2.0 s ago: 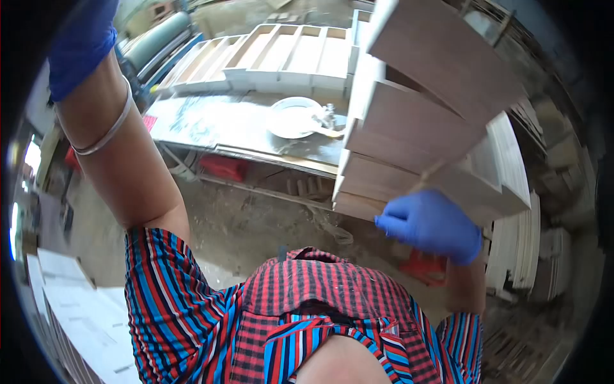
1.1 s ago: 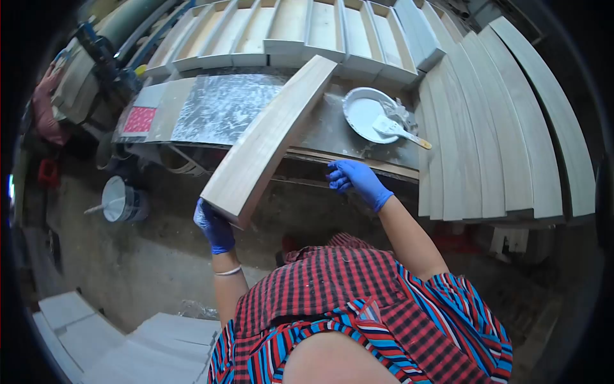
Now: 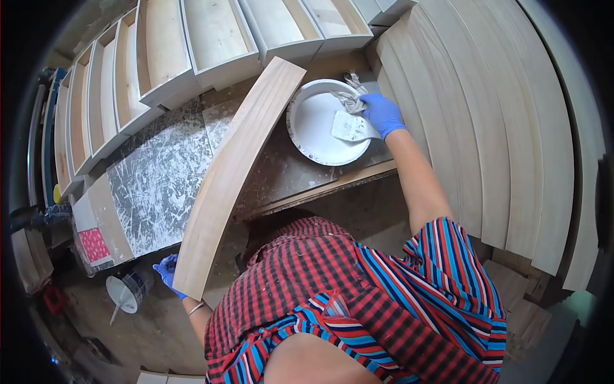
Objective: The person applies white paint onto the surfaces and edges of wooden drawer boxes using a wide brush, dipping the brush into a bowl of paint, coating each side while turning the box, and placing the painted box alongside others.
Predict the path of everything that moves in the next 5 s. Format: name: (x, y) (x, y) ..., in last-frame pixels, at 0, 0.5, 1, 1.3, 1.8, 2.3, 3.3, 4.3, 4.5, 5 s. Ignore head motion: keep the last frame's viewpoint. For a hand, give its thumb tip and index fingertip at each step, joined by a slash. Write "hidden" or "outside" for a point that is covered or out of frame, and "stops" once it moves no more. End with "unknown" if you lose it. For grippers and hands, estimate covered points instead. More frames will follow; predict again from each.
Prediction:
long wooden drawer box: (228, 165) (234, 161) (238, 159) (238, 146) (233, 155) (236, 155) (220, 191) (215, 210) (220, 185) (221, 182)
wide paint brush: (363, 130) (363, 130) (367, 121) (367, 111) (376, 124) (371, 115) (224, 150) (184, 249) (175, 289) (171, 296)
crumpled paint-stained rag: (353, 98) (369, 92) stops
left hand: (154, 266)/(169, 259) (140, 276)/(148, 269) (234, 225)/(194, 189) (220, 213)/(195, 178) (228, 222)/(179, 193) (223, 221)/(181, 194) (207, 267)/(154, 250) (202, 282)/(162, 267) (202, 281)/(166, 264) (203, 281)/(171, 260)
right hand: (365, 105)/(365, 95) (389, 102)/(392, 104) (373, 120)/(371, 116) (356, 106)/(354, 105) (370, 119)/(368, 113) (365, 106)/(370, 110) (196, 167)/(196, 160) (166, 277)/(167, 264) (164, 311)/(161, 301) (160, 318)/(158, 310)

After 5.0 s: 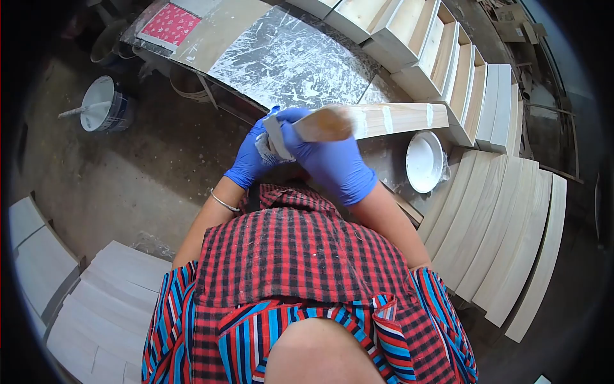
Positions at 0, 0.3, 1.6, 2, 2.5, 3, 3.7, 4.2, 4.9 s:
long wooden drawer box: (366, 120) (368, 121) (368, 124) (360, 124) (359, 124) (357, 124) (347, 132) (366, 126) (332, 138)
wide paint brush: (302, 130) (310, 123) (435, 115) (466, 121) (472, 124) (478, 124) (434, 117) (302, 106) (335, 74)
left hand: (296, 156)/(281, 112) (294, 155)/(280, 112) (306, 160)/(288, 107) (278, 173)/(267, 126) (279, 174)/(269, 124) (281, 171)/(267, 125) (275, 173)/(260, 127) (274, 172)/(256, 132) (276, 174)/(256, 132)
right hand: (289, 127)/(288, 120) (301, 118)/(303, 110) (436, 108)/(428, 105) (467, 114)/(460, 113) (471, 117)/(465, 115) (473, 115)/(467, 114) (419, 110)/(419, 106) (303, 114)/(301, 112) (321, 82)/(326, 87)

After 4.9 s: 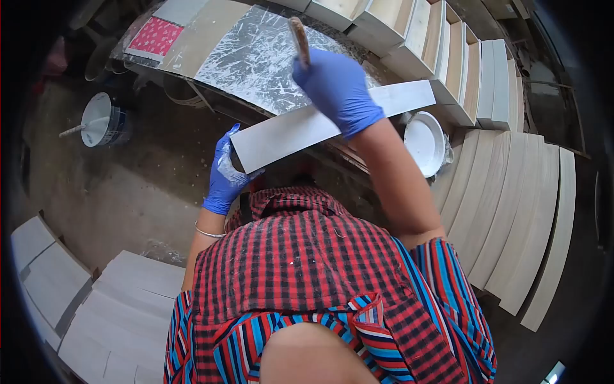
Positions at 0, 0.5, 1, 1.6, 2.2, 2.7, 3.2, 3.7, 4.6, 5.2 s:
long wooden drawer box: (317, 125) (355, 110) (344, 119) (346, 118) (343, 125) (316, 122) (322, 115) (339, 100) (394, 92) (432, 100)
wide paint brush: (303, 58) (268, 71) (334, 71) (447, 65) (320, 73) (279, 69) (398, 98) (476, 105) (466, 133) (482, 112)
left hand: (264, 167)/(239, 127) (266, 169)/(241, 130) (268, 172)/(244, 134) (268, 176)/(243, 142) (269, 173)/(241, 139) (261, 167)/(216, 129) (258, 162)/(220, 120) (241, 138)/(219, 83) (412, 120)/(424, 77) (420, 115)/(440, 76)
right hand: (288, 67)/(297, 72) (265, 90)/(272, 89) (332, 66)/(333, 77) (446, 59)/(446, 66) (312, 75)/(326, 82) (255, 69)/(254, 75) (394, 93)/(387, 90) (476, 99)/(471, 96) (472, 132)/(468, 126) (482, 109)/(478, 100)

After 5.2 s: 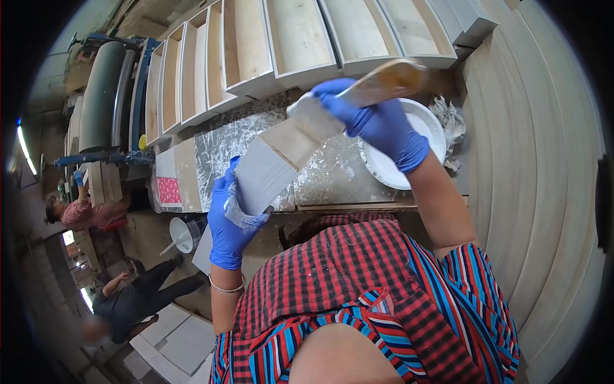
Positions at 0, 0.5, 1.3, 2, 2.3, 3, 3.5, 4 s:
long wooden drawer box: (264, 178) (243, 210) (225, 220) (248, 221) (246, 221) (242, 223) (242, 227) (240, 230)
wide paint brush: (345, 101) (284, 147) (233, 168) (213, 220) (205, 264) (250, 277) (309, 191) (315, 167)
left hand: (266, 204)/(236, 160) (240, 243)/(206, 215) (220, 255)/(187, 236) (244, 249)/(210, 225) (241, 252)/(209, 227) (236, 255)/(208, 229) (237, 266)/(207, 243) (240, 273)/(204, 249)
right hand: (330, 107)/(322, 95) (284, 126)/(274, 129) (218, 159)/(223, 154) (195, 220)/(198, 211) (189, 258)/(192, 247) (233, 274)/(230, 262) (296, 181)/(288, 170) (311, 148)/(299, 147)

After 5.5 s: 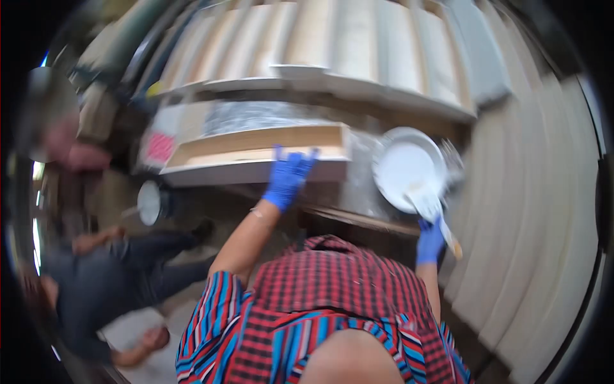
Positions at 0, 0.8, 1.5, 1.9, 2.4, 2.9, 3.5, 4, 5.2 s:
wide paint brush: (432, 213) (421, 203) hidden hidden hidden hidden hidden hidden (426, 202)
left hand: (302, 170)/(314, 148) (311, 170)/(318, 152) (255, 242)/(229, 227) (225, 271)/(209, 269) (255, 281)/(252, 281) (259, 270)/(255, 268) (252, 266)/(256, 268) (249, 273)/(250, 272) (237, 234)/(233, 222)
right hand: (439, 217)/(434, 210) (432, 201)/(422, 211) (329, 160)/(325, 171) (277, 178)/(276, 187) (235, 216)/(235, 220) (206, 219)/(208, 220) (200, 222)/(201, 219) (218, 199)/(220, 192) (411, 229)/(403, 228)

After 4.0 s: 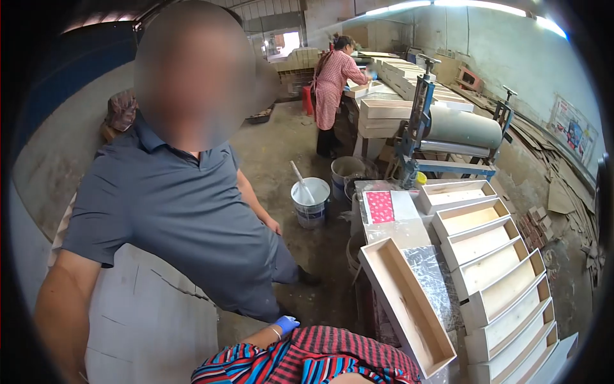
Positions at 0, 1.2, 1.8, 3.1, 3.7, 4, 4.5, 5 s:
long wooden drawer box: (408, 305) (408, 305) (408, 305) (406, 315) (416, 305) (417, 301) (422, 303) (415, 308)
left hand: (298, 326)/(297, 326) (344, 315)/(353, 309) (405, 345)/(421, 337) (412, 344)/(418, 348) (436, 345)/(462, 338) (436, 347)/(459, 338) (437, 355)/(469, 339) (430, 353)/(458, 344)
right hand: (388, 303)/(389, 300) outside outside outside outside outside outside outside

